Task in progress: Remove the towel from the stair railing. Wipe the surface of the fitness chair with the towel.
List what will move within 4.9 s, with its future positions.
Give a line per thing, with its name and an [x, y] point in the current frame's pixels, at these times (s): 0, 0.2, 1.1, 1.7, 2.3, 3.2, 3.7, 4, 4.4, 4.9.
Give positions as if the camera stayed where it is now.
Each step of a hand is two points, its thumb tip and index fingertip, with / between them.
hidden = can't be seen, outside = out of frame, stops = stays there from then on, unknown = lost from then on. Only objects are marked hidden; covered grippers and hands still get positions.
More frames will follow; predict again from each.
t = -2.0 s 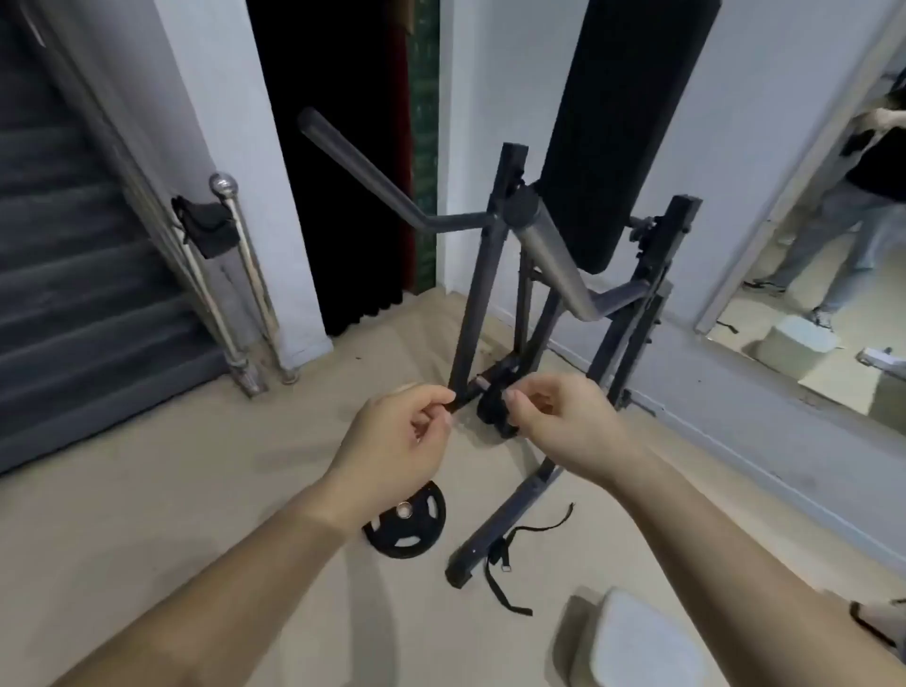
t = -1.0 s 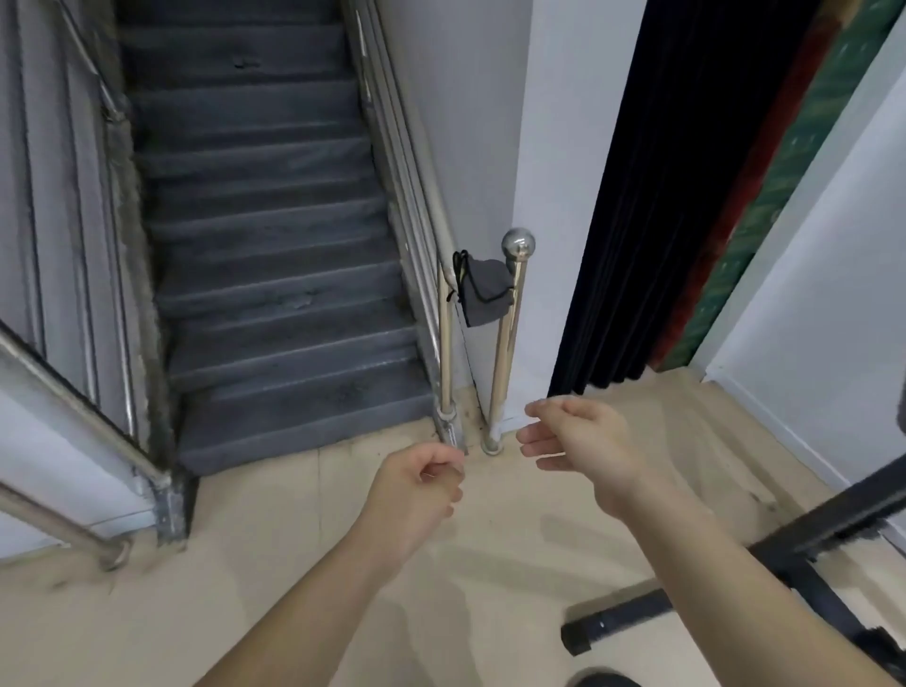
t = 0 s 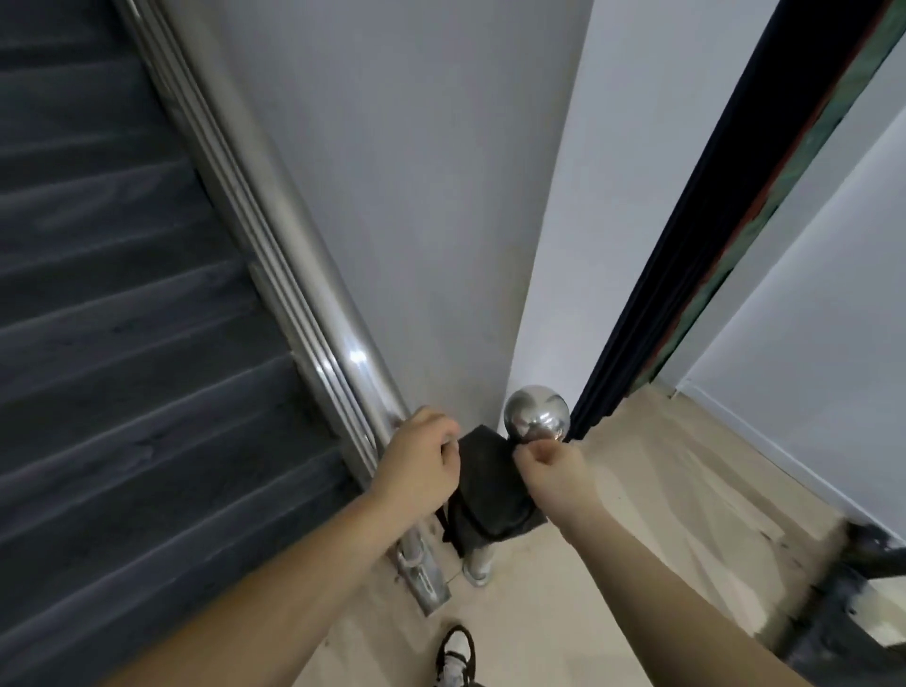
gray towel with black and green trim: [488, 489] [484, 492] [516, 515] hidden hidden hidden hidden hidden hidden hidden
left hand: [450, 445]/[456, 450] [479, 445]/[475, 432] [542, 478]/[554, 467] unknown
right hand: [521, 448]/[531, 481] [510, 464]/[510, 471] [559, 468]/[572, 496] unknown

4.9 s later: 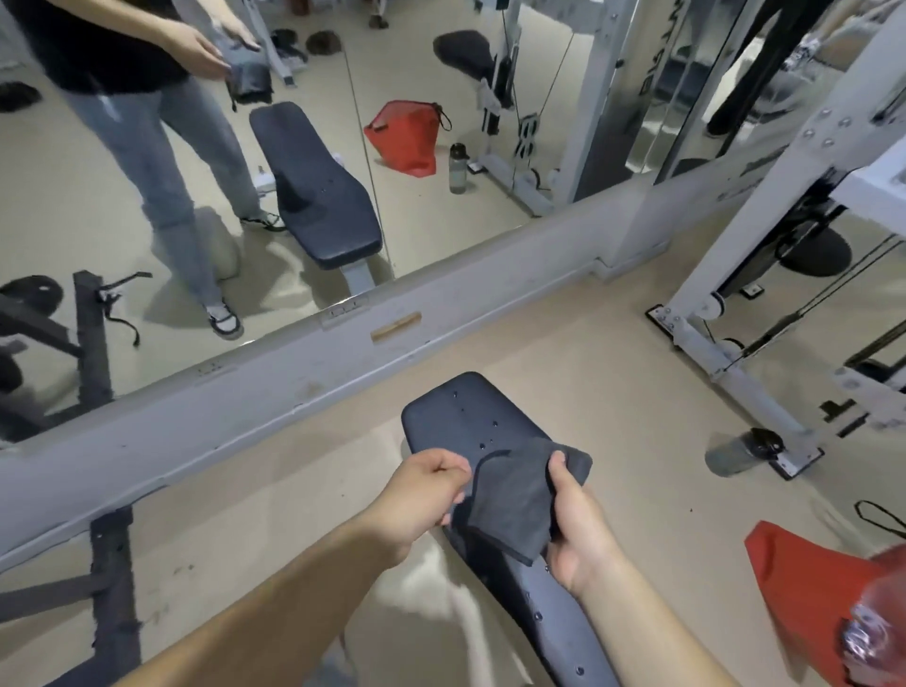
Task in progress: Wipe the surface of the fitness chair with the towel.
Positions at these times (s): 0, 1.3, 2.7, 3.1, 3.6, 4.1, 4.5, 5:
gray towel with black and green trim: [518, 496] [478, 413] [429, 437] [435, 401] [450, 443] [445, 485] [463, 485] [504, 475]
left hand: [459, 474]/[470, 477] [417, 445]/[425, 441] [421, 459]/[411, 437] [420, 459]/[410, 430] [422, 469]/[416, 437] [424, 477]/[425, 466] [439, 498]/[442, 472] [443, 497]/[447, 476]
right hand: [555, 449]/[532, 459] [462, 425]/[474, 416] [422, 462]/[424, 435] [417, 414]/[423, 393] [450, 465]/[451, 442] [439, 510]/[441, 485] [456, 508]/[458, 483] [481, 489]/[494, 468]

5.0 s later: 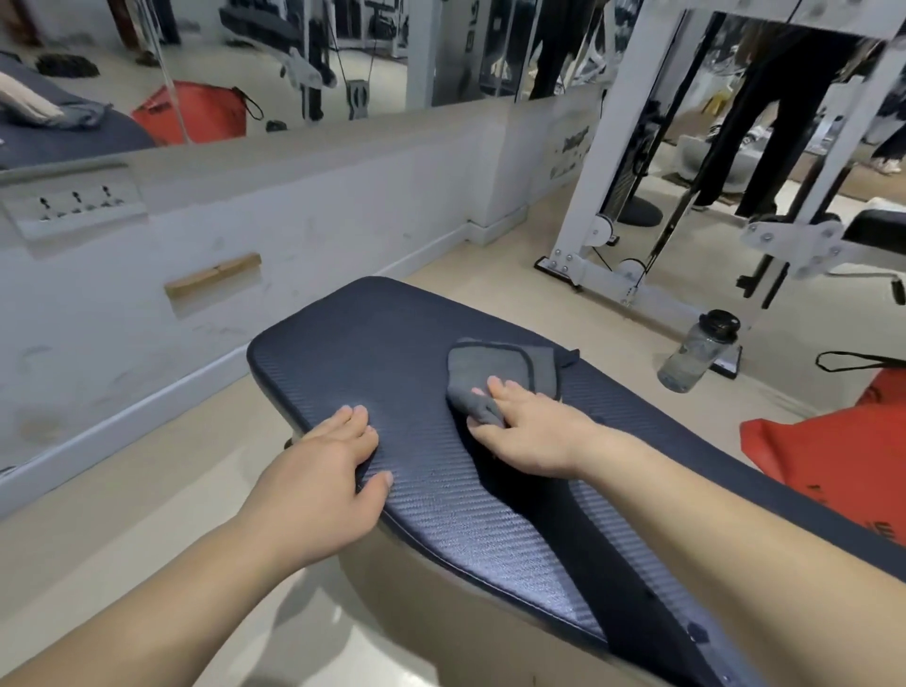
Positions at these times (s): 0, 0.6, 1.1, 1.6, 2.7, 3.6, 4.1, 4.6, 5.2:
gray towel with black and green trim: [503, 377] [433, 445] [458, 469] [497, 495] [619, 407] [487, 491] [530, 484] [507, 445] [545, 466]
left hand: [392, 464]/[384, 425] [379, 466]/[378, 417] [384, 483]/[404, 426] [420, 497]/[457, 431] [478, 510]/[502, 476] [452, 538]/[478, 434] [518, 561]/[554, 477] [525, 498]/[529, 436] [578, 504]/[545, 442]
right hand: [470, 418]/[471, 384] [439, 522]/[418, 457] [472, 550]/[440, 485] [539, 555]/[488, 504] [619, 442]/[615, 401] [498, 565]/[462, 500] [540, 566]/[509, 534] [707, 526]/[691, 509] [709, 493]/[698, 488]

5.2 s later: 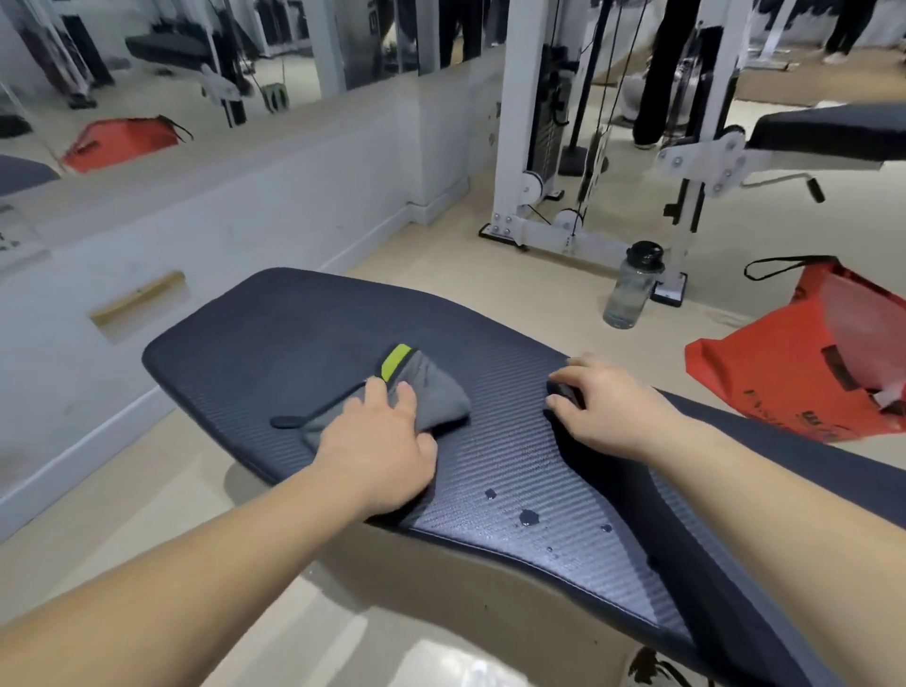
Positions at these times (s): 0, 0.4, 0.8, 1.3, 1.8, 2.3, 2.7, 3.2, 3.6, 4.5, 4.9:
gray towel with black and green trim: [399, 402] [411, 390] [395, 382] [485, 389] [541, 348] [597, 376] [560, 381] [501, 446] [528, 481] [498, 481] [549, 386]
left hand: [425, 429]/[405, 383] [436, 413]/[411, 373] [428, 405]/[394, 368] [500, 412]/[472, 375] [554, 366]/[530, 346] [630, 398]/[606, 363] [577, 406]/[565, 371] [509, 478]/[502, 422] [539, 520]/[527, 452] [463, 457]/[480, 448] [426, 423]/[441, 390]
right hand: [549, 399]/[553, 399] [552, 389]/[549, 382] [564, 386]/[557, 379] [647, 381]/[630, 376] [687, 386]/[674, 378] [728, 390]/[700, 370] [677, 406]/[649, 370] [591, 415]/[587, 421] [574, 438]/[574, 430] [519, 537]/[491, 478] [549, 412]/[565, 384]

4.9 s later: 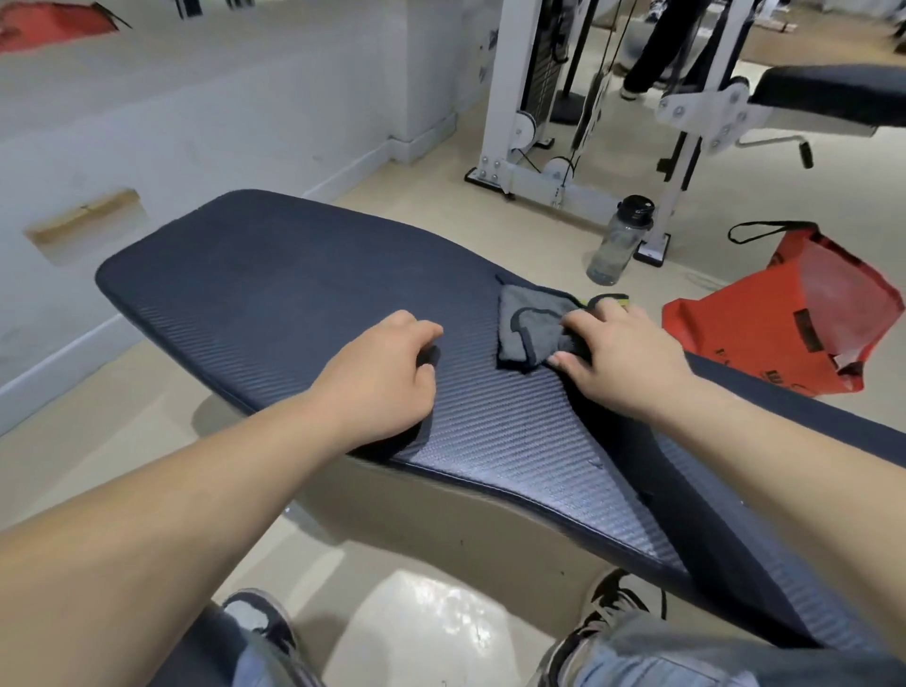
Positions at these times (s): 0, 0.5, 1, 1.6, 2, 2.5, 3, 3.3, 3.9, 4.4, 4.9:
gray towel with black and green trim: [549, 329] [578, 327] [638, 356] [663, 362] [624, 425] [704, 466] [737, 447] [790, 445] [697, 360] [658, 382] [698, 468]
left hand: [425, 360]/[439, 327] [422, 354]/[450, 324] [459, 373]/[487, 345] [508, 369]/[543, 336] [582, 405]/[615, 397] [708, 522]/[698, 482] [766, 478]/[749, 430] [840, 486]/[806, 434] [716, 380]/[694, 356] [693, 412]/[665, 374] [715, 512]/[707, 454]
right hand: [548, 355]/[565, 328] [561, 344]/[590, 342] [609, 355]/[638, 362] [636, 365]/[668, 374] [643, 472]/[653, 440] [840, 415]/[811, 406] [869, 428]/[833, 423] outside/[862, 431] [901, 435]/[857, 416] [845, 428]/[822, 423] [788, 433]/[766, 421]

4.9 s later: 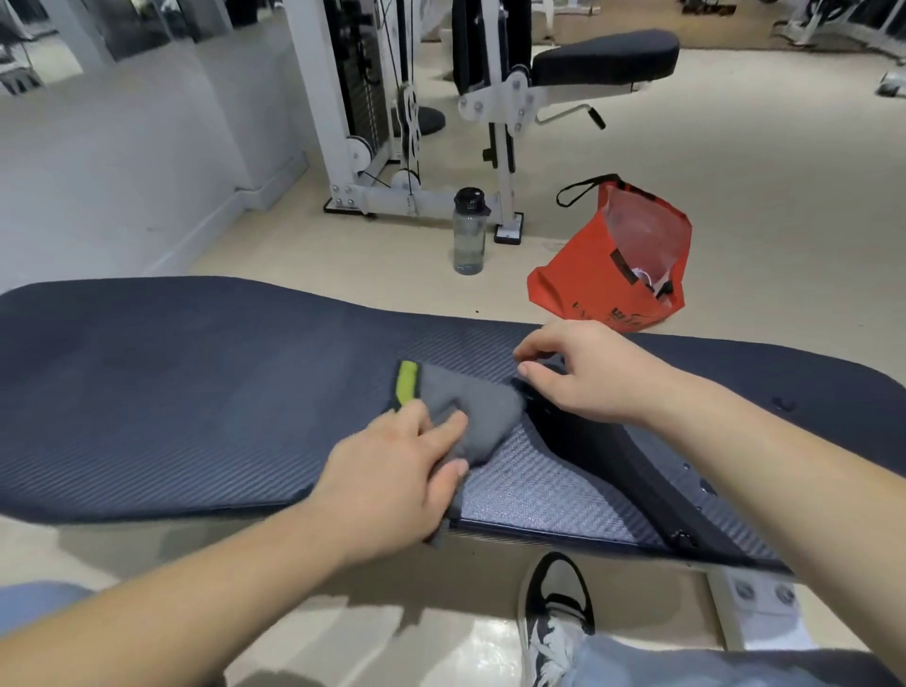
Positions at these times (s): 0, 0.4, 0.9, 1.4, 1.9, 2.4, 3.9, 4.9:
gray towel with black and green trim: [453, 422] [459, 427] [418, 444] [484, 353] [516, 345] [506, 418] [572, 358] [602, 403]
left hand: [466, 456]/[466, 407] [472, 466]/[475, 423] [383, 407]/[403, 412] [375, 384]/[395, 363] [407, 374]/[435, 342] [504, 464]/[508, 427] [591, 366]/[584, 330] [639, 426]/[614, 379]
right hand: [524, 367]/[514, 362] [501, 376]/[492, 366] [444, 492]/[407, 412] [478, 380]/[509, 365] [520, 371]/[547, 354] [606, 348]/[601, 349] [740, 377]/[691, 351] [778, 416]/[747, 398]

